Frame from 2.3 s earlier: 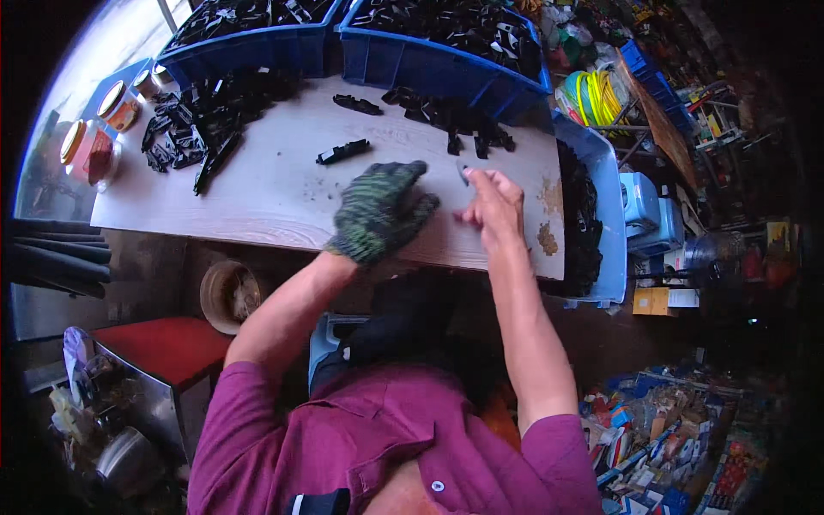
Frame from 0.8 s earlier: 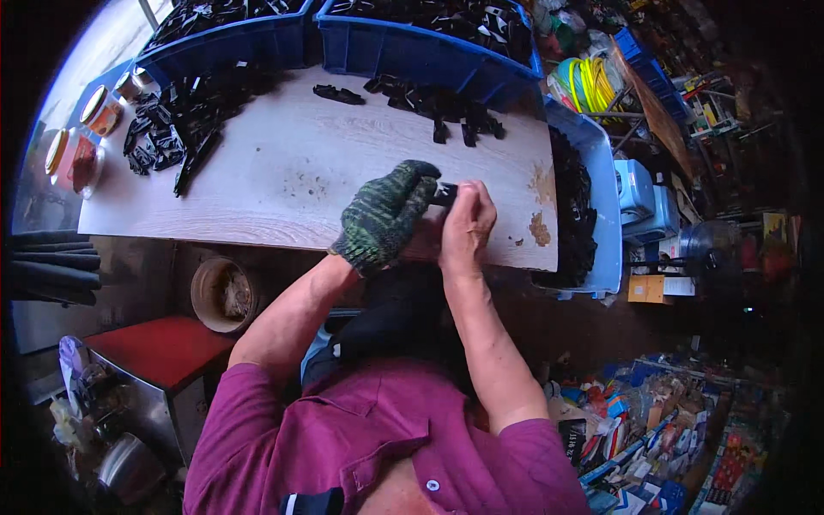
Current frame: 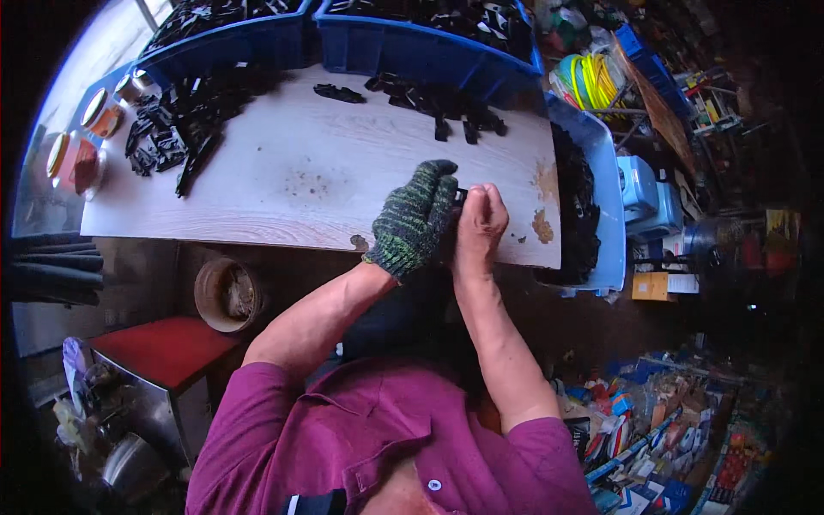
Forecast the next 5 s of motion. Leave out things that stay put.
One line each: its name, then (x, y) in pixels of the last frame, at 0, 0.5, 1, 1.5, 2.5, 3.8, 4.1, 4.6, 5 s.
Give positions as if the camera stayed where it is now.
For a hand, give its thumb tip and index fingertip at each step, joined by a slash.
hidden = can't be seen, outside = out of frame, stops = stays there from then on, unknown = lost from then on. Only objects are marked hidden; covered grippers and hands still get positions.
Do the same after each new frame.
long black plastic part: (457, 197) (523, 163) hidden hidden hidden hidden hidden hidden hidden
long black plastic part: (340, 93) (353, 115) (367, 138) (373, 137) (369, 141) (447, 199) (445, 197) (442, 200) (457, 197)
small black plastic clip: (471, 133) (471, 133) (471, 133) (476, 135) (441, 181) (459, 188) (456, 188) (456, 190) (462, 192)
left hand: (449, 183)/(447, 164) (346, 126)/(337, 109) (360, 149)/(365, 130) (371, 157)/(373, 132) (365, 148)/(370, 132) (437, 198)/(436, 174) (443, 193)/(438, 166) (427, 195)/(427, 171) (444, 198)/(441, 168)
right hand: (477, 185)/(472, 206) (552, 167)/(534, 180) (487, 134)/(497, 148) (470, 138)/(474, 147) (455, 167)/(449, 192) (482, 182)/(471, 196) (479, 184)/(471, 200) (478, 182)/(464, 190) (477, 185)/(471, 205)

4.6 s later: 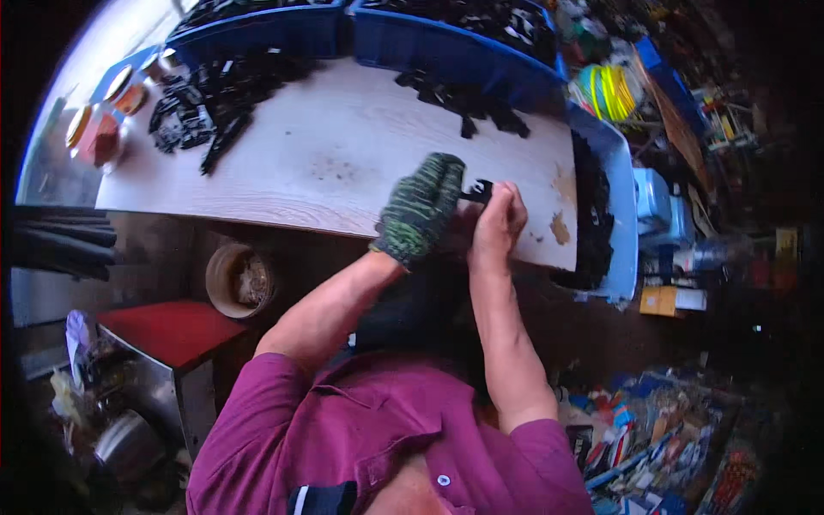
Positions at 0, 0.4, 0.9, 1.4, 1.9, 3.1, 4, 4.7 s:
small black plastic clip: (467, 127) (467, 127) (467, 127) (480, 144) (493, 161) (497, 161) (512, 181) (511, 183)
long black plastic part: hidden hidden hidden hidden hidden hidden (306, 119) (344, 127)
left hand: (454, 191)/(454, 168) (469, 196)/(468, 167) (468, 180)/(469, 160) (471, 143)/(477, 134) (477, 166)/(486, 146) (491, 165)/(495, 129) (290, 140)/(289, 116) (333, 136)/(332, 121)
right hand: (503, 183)/(488, 190) (502, 185)/(495, 204) (503, 184)/(494, 201) (610, 189)/(592, 204) (499, 156)/(494, 168) (501, 154)/(492, 171) (524, 170)/(512, 188) (523, 177)/(511, 192)

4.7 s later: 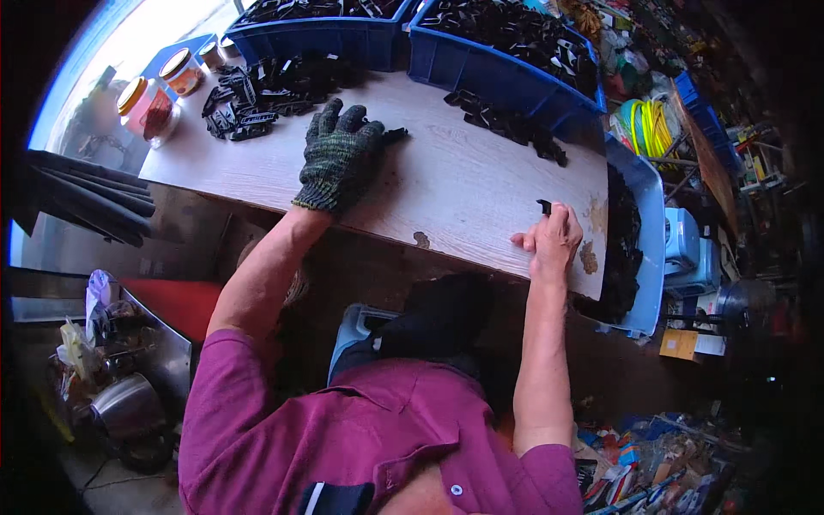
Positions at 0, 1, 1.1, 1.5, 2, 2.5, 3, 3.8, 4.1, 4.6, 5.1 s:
long black plastic part: (390, 136) (488, 198) (503, 205) (527, 216) (532, 220) (543, 224) (584, 212) hidden hidden hidden hidden
small black plastic clip: hidden hidden hidden hidden hidden hidden hidden (560, 154) (571, 164) (532, 197) (519, 207)
left hand: (379, 144)/(380, 130) (467, 195)/(479, 181) (480, 200)/(488, 187) (514, 205)/(515, 202) (521, 201)/(524, 194) (540, 211)/(540, 199) (546, 222)/(543, 203) (558, 241)/(556, 219) (557, 233)/(554, 207) (522, 194)/(525, 178) (483, 176)/(472, 155)
right hand: (556, 201)/(543, 215) (560, 208)/(545, 219) (561, 208)/(546, 220) (554, 209)/(541, 218) (555, 215)/(544, 227) (560, 218)/(550, 230) (606, 211)/(595, 217) (559, 162)/(568, 163) (571, 165)/(571, 178) (536, 194)/(530, 209) (529, 194)/(523, 209)

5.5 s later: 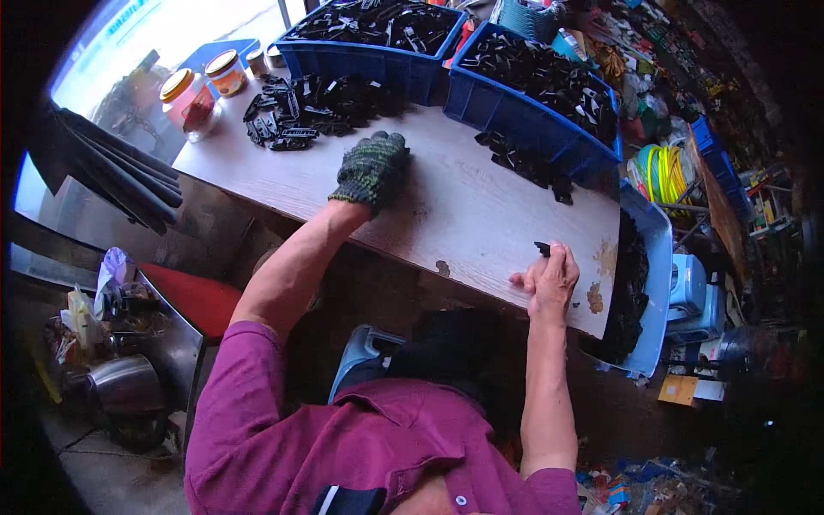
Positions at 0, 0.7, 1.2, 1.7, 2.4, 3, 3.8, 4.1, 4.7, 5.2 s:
long black plastic part: (405, 164) (433, 189) (522, 251) (546, 258) hidden hidden hidden hidden hidden hidden
long black plastic part: hidden hidden hidden hidden hidden hidden hidden hidden (371, 164) (451, 202)
left hand: (399, 156)/(394, 149) (435, 192)/(431, 174) (507, 247)/(510, 237) (536, 253)/(539, 234) (450, 225)/(451, 205) (456, 227)/(450, 202) (467, 229)/(458, 200) (312, 143)/(312, 119) (354, 167)/(359, 150) (429, 206)/(433, 194)
right hand: (557, 239)/(545, 252) (559, 239)/(549, 252) (564, 246)/(549, 257) (557, 251)/(546, 263) (657, 285)/(644, 290) (580, 253)/(579, 257) (595, 260)/(590, 268) (598, 264)/(595, 269) (604, 275)/(601, 281) (603, 273)/(601, 278)

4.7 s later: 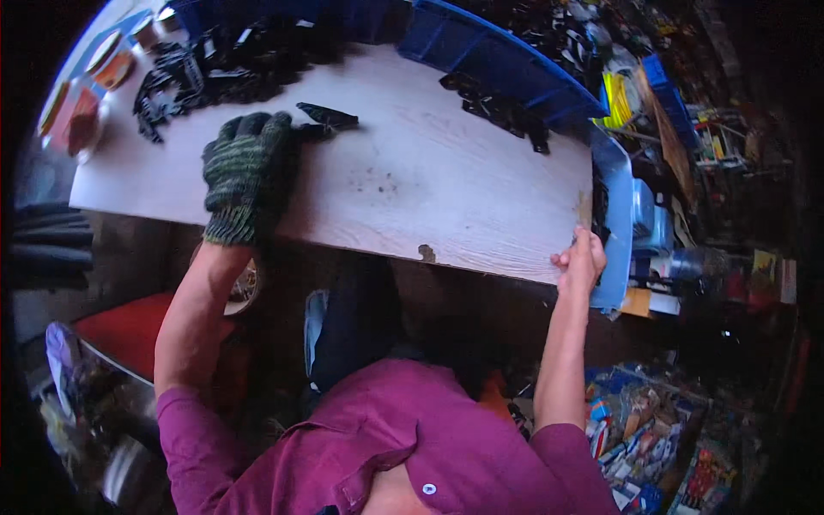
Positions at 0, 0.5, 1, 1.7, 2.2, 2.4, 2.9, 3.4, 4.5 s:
long black plastic part: (306, 133) (417, 167) (417, 150) (406, 149) (406, 149) (406, 149) (479, 195) (506, 204) (522, 209)
small black plastic clip: hidden hidden hidden (510, 194) (496, 190) (503, 197) (526, 195) (516, 195) (526, 205)
left hand: (285, 140)/(288, 117) (391, 176)/(393, 159) (394, 155)/(398, 129) (495, 194)/(503, 171) (494, 179)/(488, 165) (480, 183)/(467, 155) (469, 200)/(463, 183) (493, 196)/(488, 189) (517, 202)/(513, 187)
right hand: (579, 225)/(575, 229) (578, 222)/(574, 226) (548, 157)/(555, 150) (517, 185)/(514, 191) (506, 191)/(494, 189) (514, 188)/(502, 198) (540, 187)/(525, 206) (533, 189)/(517, 202) (535, 192)/(526, 208)

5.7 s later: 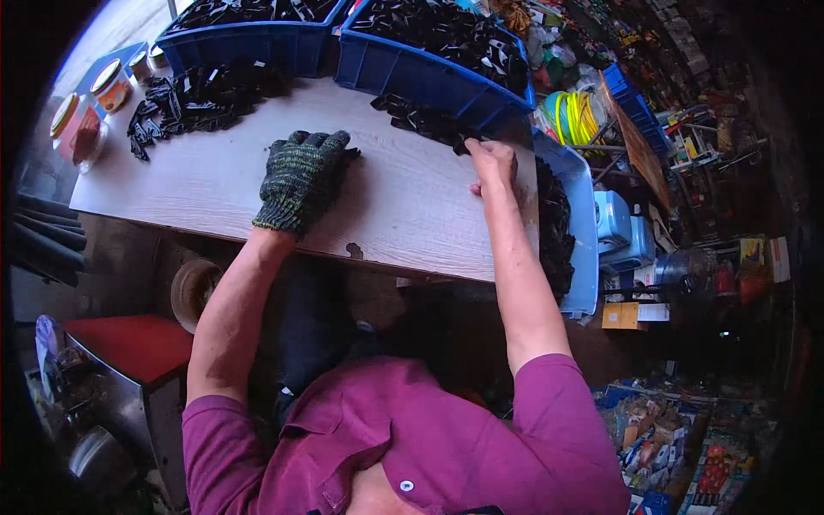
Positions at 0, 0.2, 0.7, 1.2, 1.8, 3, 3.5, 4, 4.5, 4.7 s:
long black plastic part: (346, 156) (348, 157) (335, 156) (345, 155) (426, 201) (513, 176) hidden hidden hidden hidden
small black plastic clip: (469, 139) (477, 147) (429, 180) (433, 188) (437, 192) hidden hidden hidden hidden hidden
long black plastic part: hidden hidden hidden hidden hidden hidden (350, 158) (339, 160) (329, 162) (329, 162)
small black plastic clip: hidden hidden hidden hidden hidden (480, 141) (478, 142) (465, 156) (404, 187) (406, 191)
left hand: (348, 158)/(342, 140) (354, 160)/(345, 137) (420, 196)/(420, 182) (345, 160)/(331, 152) (408, 200)/(409, 187) (267, 152)/(275, 130) (341, 164)/(345, 144) (365, 173)/(368, 148) (404, 181)/(404, 166) (399, 177)/(397, 163)
right hand: (465, 139)/(472, 148) (475, 145)/(474, 155) (437, 172)/(432, 189) (443, 173)/(437, 202) (450, 184)/(439, 198) (534, 175)/(522, 194) (479, 138)/(487, 143) (473, 152)/(469, 163) (416, 179)/(407, 189) (416, 180)/(406, 189)

